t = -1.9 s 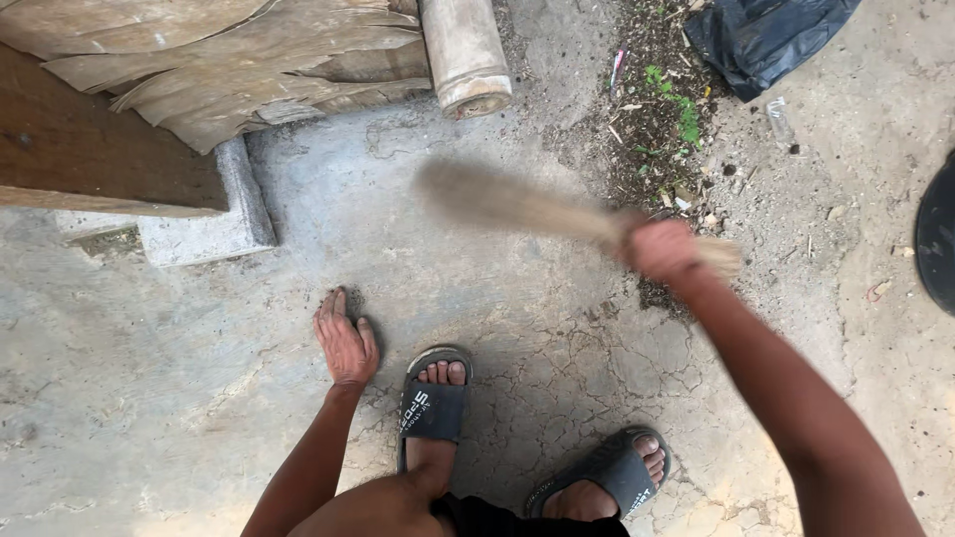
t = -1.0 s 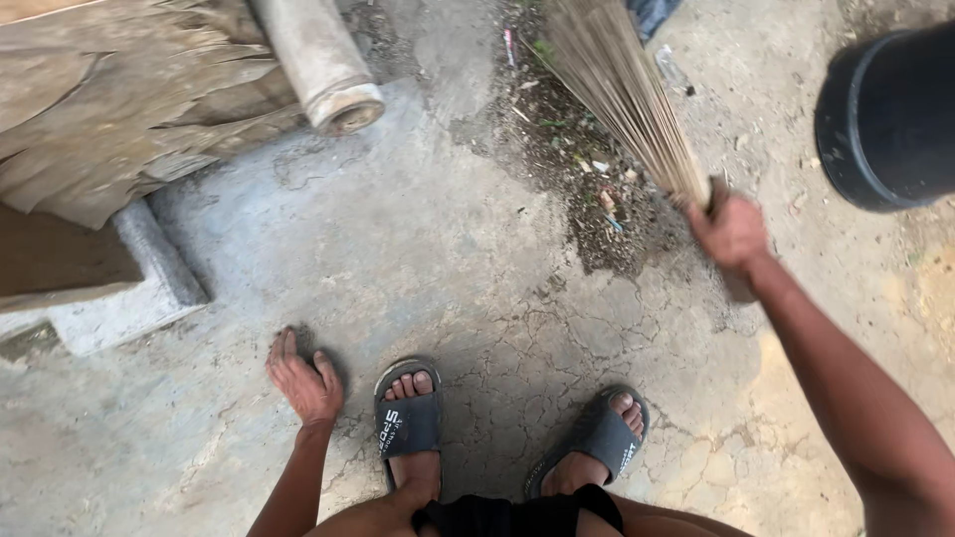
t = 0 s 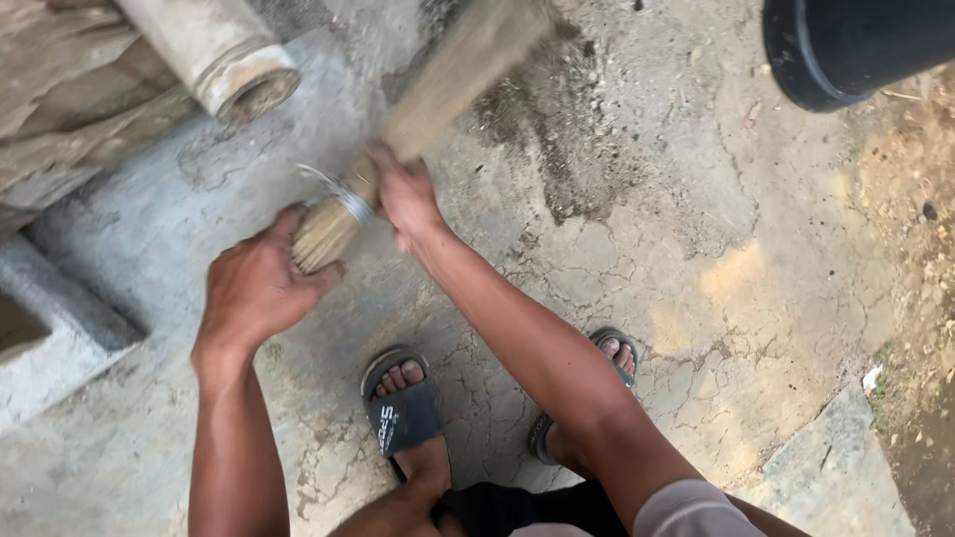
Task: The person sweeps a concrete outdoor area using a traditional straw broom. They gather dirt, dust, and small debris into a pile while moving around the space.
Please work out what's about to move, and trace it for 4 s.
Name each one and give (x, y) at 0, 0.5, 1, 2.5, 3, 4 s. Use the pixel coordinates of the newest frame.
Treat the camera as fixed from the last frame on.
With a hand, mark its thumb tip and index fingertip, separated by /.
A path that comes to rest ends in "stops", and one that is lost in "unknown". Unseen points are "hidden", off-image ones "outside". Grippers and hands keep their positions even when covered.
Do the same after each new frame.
straw hand broom: (415, 127) (467, 247) (423, 196) (518, 168) (403, 89) (634, 251)
pile of dirt and green leaves: (522, 75) (494, 58) (485, 48) outside stops
left hand: (339, 274)/(307, 212) (367, 353)/(355, 293) (332, 334)/(306, 270) (428, 285)/(405, 240) (377, 236)/(337, 184) (554, 290)/(550, 245)
right hand: (373, 147)/(378, 162) (428, 247)/(428, 254) (380, 220)/(388, 207) (481, 184)/(481, 182) (381, 95)/(387, 93) (619, 242)/(604, 242)

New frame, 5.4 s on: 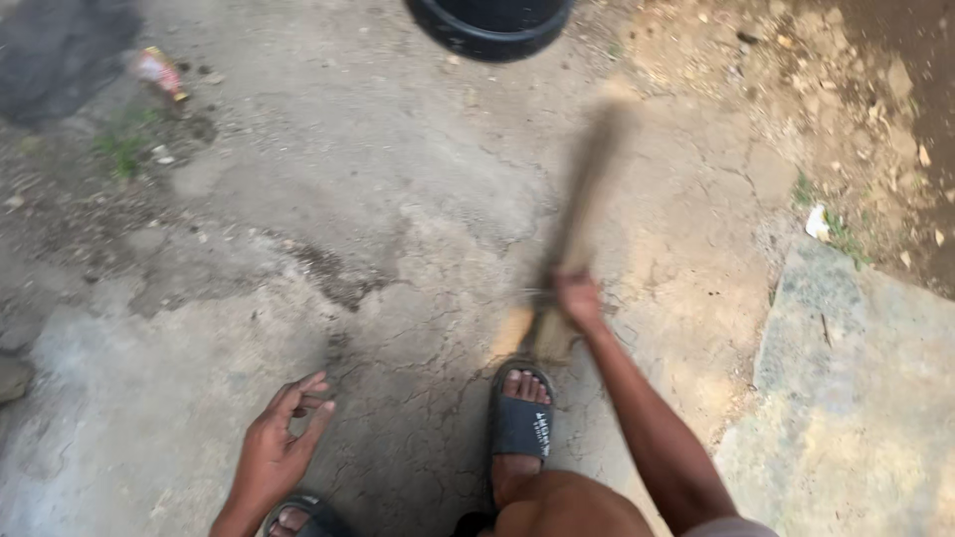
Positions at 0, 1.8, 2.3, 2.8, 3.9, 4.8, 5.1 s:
straw hand broom: (585, 227) (572, 296) (368, 185) (467, 149) (537, 98) outside outside
black plastic bucket: (489, 21) hidden outside stops
right hand: (549, 263)/(565, 260) (555, 344)/(582, 320) (399, 242)/(417, 214) (439, 180)/(477, 151) (557, 62)/(533, 51) outside outside

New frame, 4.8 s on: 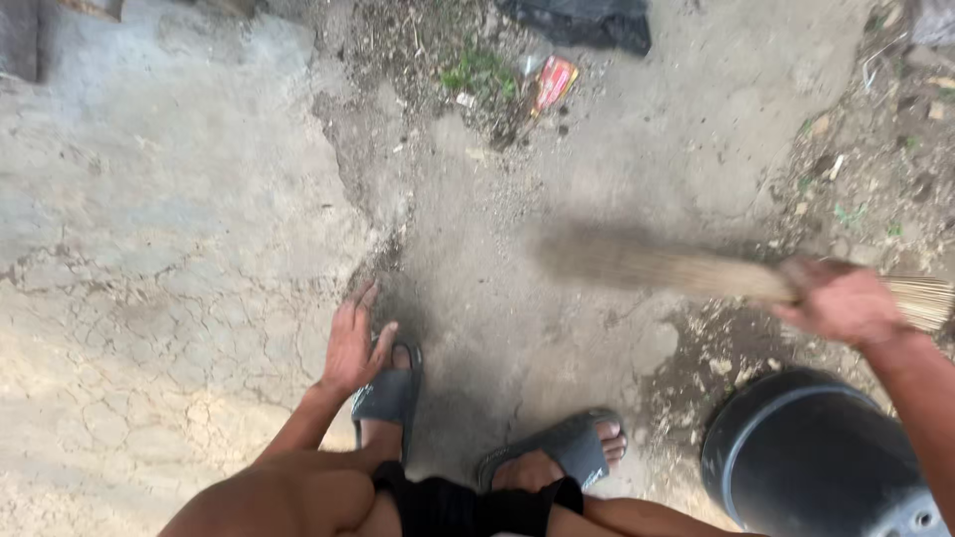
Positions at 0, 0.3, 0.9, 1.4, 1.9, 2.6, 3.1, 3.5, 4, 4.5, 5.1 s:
straw hand broom: (739, 279) (709, 291) (739, 180) (610, 268) (616, 142) (598, 163) (650, 116) (542, 145) (462, 158) (497, 55) (553, 41)
red and yellow wrapper: (554, 84) (554, 84) (578, 62) outside outside stops
pile of dirt and green leaves: (455, 75) (455, 75) (455, 75) (455, 75) (489, 26) (502, 33) (474, 2) outside outside outside outside
left hand: (395, 326)/(373, 284) (396, 331)/(380, 297) (418, 345)/(405, 312) (422, 344)/(410, 312) (424, 341)/(410, 309) (415, 330)/(398, 297) (395, 310)/(377, 281) (374, 306)/(346, 276) (381, 306)/(356, 272) stops
right hand: (759, 303)/(789, 273) (725, 314)/(753, 282) (762, 194)/(809, 202) (635, 275)/(657, 234) (642, 192)/(686, 170) (628, 189)/(666, 158) (667, 174)/(719, 157) (579, 173)/(605, 147) (493, 183)/(520, 148) (525, 109)/(556, 82) (577, 96)/(604, 67)

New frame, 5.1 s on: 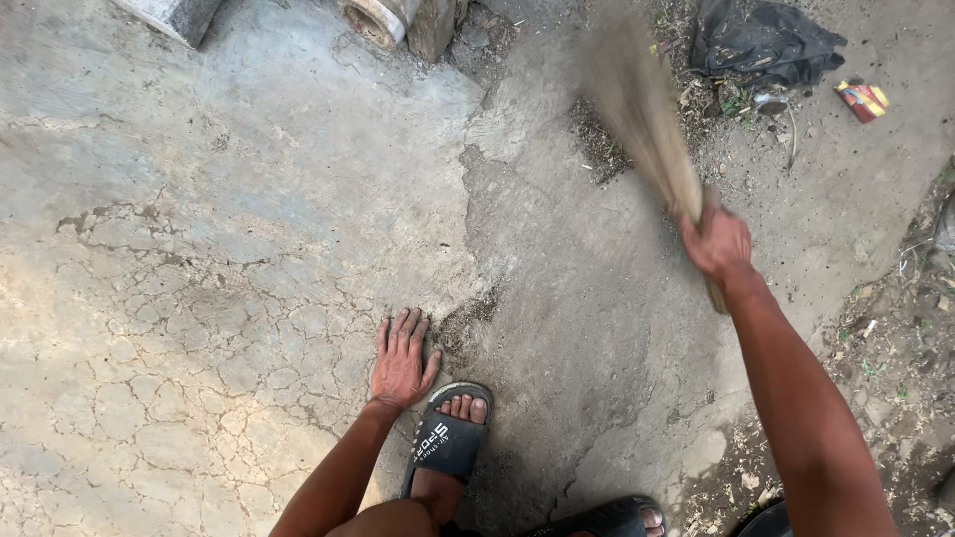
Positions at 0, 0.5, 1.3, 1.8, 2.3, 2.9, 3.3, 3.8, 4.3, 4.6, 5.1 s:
straw hand broom: (667, 161) (694, 159) (698, 252) (721, 284) (802, 349) (591, 146) (676, 343) (696, 213) (734, 230) (744, 269) (645, 265)
pile of dirt and green leaves: (664, 107) (717, 95) (718, 64) (718, 64) (718, 64) (671, 36) (713, 16) stops
left hand: (440, 350)/(423, 313) (434, 350)/(419, 314) (443, 327)/(412, 289) (546, 313)/(533, 261) (494, 211)/(478, 172) (423, 197)/(408, 173) (427, 200)/(411, 179) (427, 200)/(414, 182) (425, 200)/(412, 183) (424, 199)/(409, 184) (422, 200)/(404, 186)
right hand: (678, 212)/(702, 194) (701, 217)/(730, 202) (708, 296)/(714, 285) (715, 284)/(697, 285) (767, 354)/(753, 360) (564, 147)/(565, 161) (667, 326)/(650, 323) (679, 213)/(667, 222) (721, 226)/(705, 239) (713, 277)/(708, 284) (621, 282)/(612, 291)

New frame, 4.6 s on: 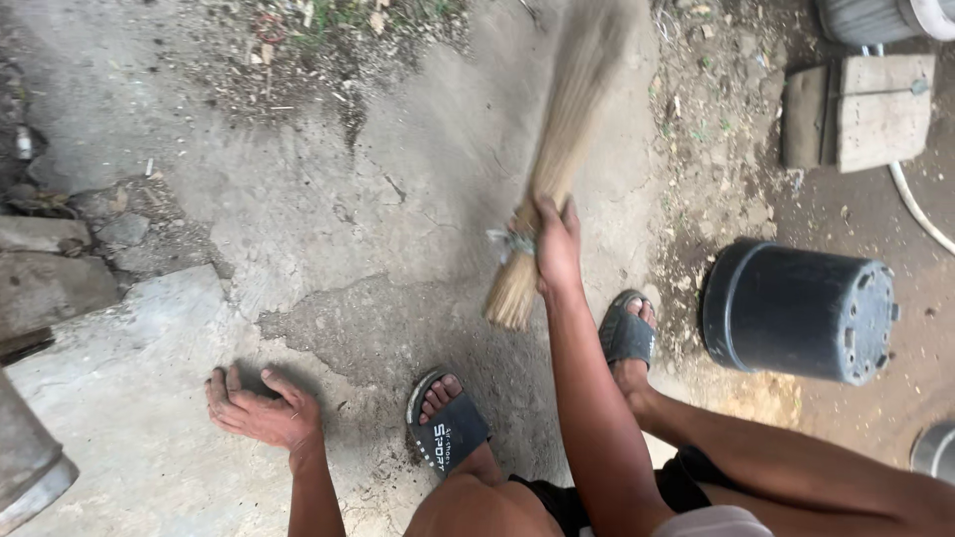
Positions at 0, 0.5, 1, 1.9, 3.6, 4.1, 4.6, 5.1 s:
straw hand broom: (555, 167) (484, 216) (377, 274) (593, 258) hidden outside (269, 112) (322, 111)
pile of dirt and green leaves: (328, 42) (328, 42) (328, 42) (328, 42) hidden outside outside outside
left hand: (262, 368)/(232, 366) (261, 370)/(231, 370) (264, 366)/(227, 370) (267, 357)/(220, 361) (387, 463)/(337, 475) (393, 458)/(350, 460) (382, 465)/(341, 466) (393, 474)/(356, 476)
right hand: (541, 200)/(541, 196) (482, 256)/(480, 255) (360, 296)/(367, 298) (631, 256)/(621, 218) unknown

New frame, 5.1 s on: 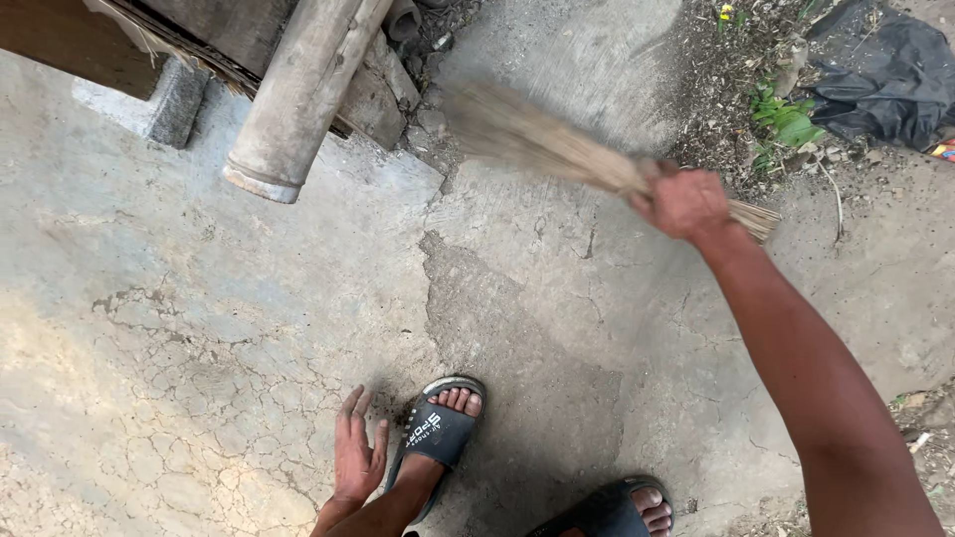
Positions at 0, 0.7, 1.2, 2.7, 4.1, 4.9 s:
straw hand broom: (604, 164) (617, 100) (616, 253) (815, 429) (896, 507) (872, 512)
left hand: (382, 420)/(365, 392) (417, 357)/(390, 315) (423, 326)/(419, 301) (533, 365)/(554, 333) (692, 302)/(714, 287) (721, 291)/(741, 280)
right hand: (635, 198)/(652, 172) (632, 136)/(654, 143) (642, 266)/(655, 225) (750, 449)/(755, 438) (840, 533)/outside (853, 526)/outside

